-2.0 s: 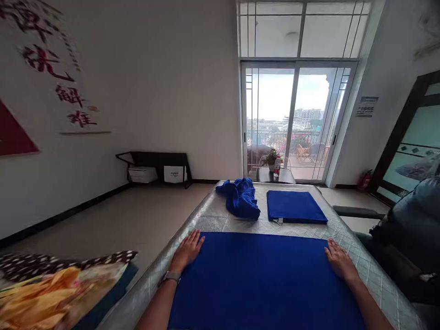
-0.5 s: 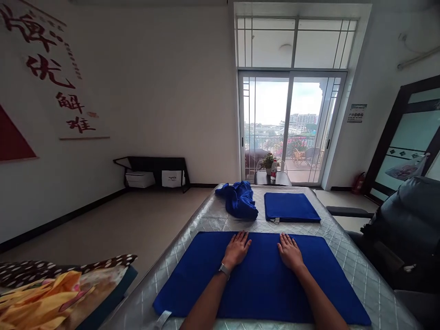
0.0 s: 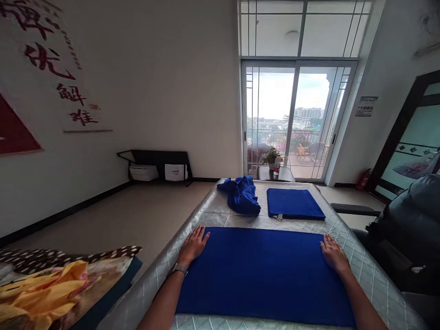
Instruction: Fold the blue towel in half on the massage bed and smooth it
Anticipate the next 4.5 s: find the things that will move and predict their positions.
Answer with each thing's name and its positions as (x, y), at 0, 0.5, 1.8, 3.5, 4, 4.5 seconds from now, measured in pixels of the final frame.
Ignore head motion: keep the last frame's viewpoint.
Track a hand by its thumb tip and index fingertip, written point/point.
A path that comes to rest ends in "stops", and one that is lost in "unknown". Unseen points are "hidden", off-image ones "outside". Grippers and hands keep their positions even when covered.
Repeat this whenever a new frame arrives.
left hand: (206, 236)/(204, 228) (232, 239)/(230, 228) (192, 270)/(196, 256) (175, 292)/(177, 275) (251, 246)/(254, 237) (260, 241)/(259, 230)
right hand: (322, 244)/(325, 236) (301, 246)/(301, 234) (326, 277)/(326, 266) (351, 305)/(343, 288) (277, 246)/(277, 234) (262, 242)/(263, 232)

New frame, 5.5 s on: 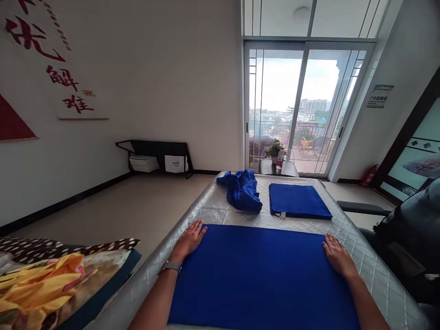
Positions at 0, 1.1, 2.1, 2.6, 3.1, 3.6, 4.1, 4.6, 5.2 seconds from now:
left hand: (205, 229)/(204, 222) (266, 241)/(268, 231) (211, 232)/(212, 224) (206, 232)/(204, 222) (224, 234)/(226, 224) (264, 255)/(264, 240) (234, 254)/(235, 239) (193, 256)/(194, 241) (246, 273)/(247, 252)
right hand: (326, 245)/(325, 235) (266, 243)/(264, 230) (322, 247)/(322, 236) (328, 247)/(327, 237) (309, 246)/(307, 234) (266, 253)/(267, 239) (298, 259)/(300, 245) (338, 269)/(339, 255) (283, 272)/(284, 253)

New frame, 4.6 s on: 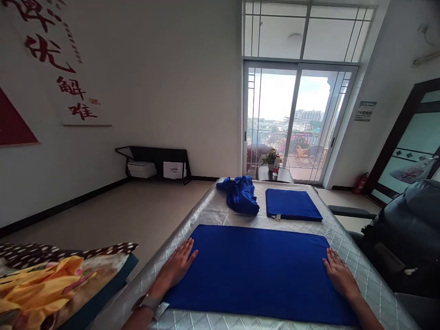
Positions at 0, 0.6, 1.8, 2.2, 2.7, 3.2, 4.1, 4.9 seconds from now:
left hand: (195, 254)/(195, 240) (244, 265)/(245, 248) (186, 279)/(188, 260) (187, 276)/(188, 258) (230, 268)/(229, 249) (262, 274)/(261, 255) unknown
right hand: (326, 264)/(327, 251) (276, 263)/(277, 248) (334, 291)/(331, 275) (334, 290)/(332, 275) (294, 271)/(295, 255) (259, 267)/(263, 252) (325, 275)/(323, 260) (261, 243)/(261, 231)

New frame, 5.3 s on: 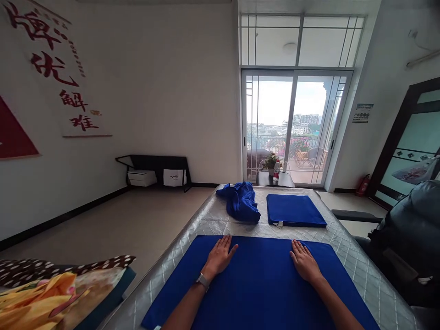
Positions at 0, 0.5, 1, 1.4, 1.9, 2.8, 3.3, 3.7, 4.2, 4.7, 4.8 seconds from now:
left hand: (237, 248)/(233, 237) (208, 243)/(204, 235) (208, 242)/(204, 235) (248, 242)/(249, 233) (263, 250)/(263, 240) (204, 244)/(204, 235) (207, 241)/(207, 232) (262, 248)/(263, 239) (260, 250)/(260, 240) (204, 244)/(205, 235) (203, 244)/(204, 236)
right hand: (293, 254)/(293, 243) (326, 257)/(327, 247) (327, 257)/(327, 246) (276, 250)/(274, 237) (264, 252)/(262, 240) (325, 255)/(325, 245) (324, 252)/(323, 243) (264, 249)/(263, 238) (265, 250)/(264, 240) (326, 254)/(325, 246) (325, 254)/(325, 245)

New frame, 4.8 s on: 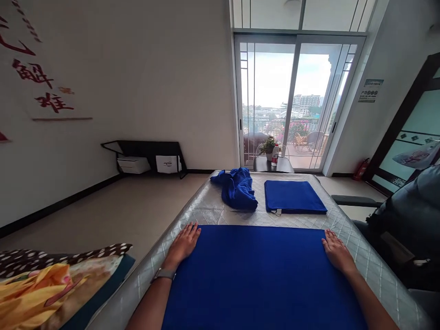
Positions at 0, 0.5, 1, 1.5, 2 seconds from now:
left hand: (196, 235)/(198, 226) (206, 230)/(205, 222) (262, 257)/(262, 241) (197, 262)/(201, 247) (194, 262)/(194, 245)
right hand: (324, 242)/(325, 232) (323, 242)/(322, 231) (261, 257)/(261, 241) (330, 266)/(328, 252) (334, 266)/(334, 250)

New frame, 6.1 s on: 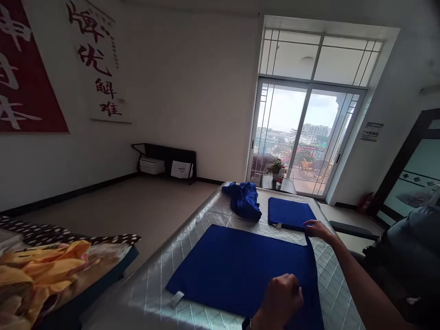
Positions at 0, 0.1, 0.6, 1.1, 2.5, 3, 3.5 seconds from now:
blue towel with white tag: (254, 270) (255, 272) (224, 261) (226, 258) (312, 263) (258, 266) (258, 267)
left hand: (299, 292)/(301, 294) (277, 286)/(278, 289) (171, 276)/(169, 284) (172, 278)/(174, 273) (279, 265)/(285, 252) (216, 282)/(221, 283) (213, 283)/(218, 280)

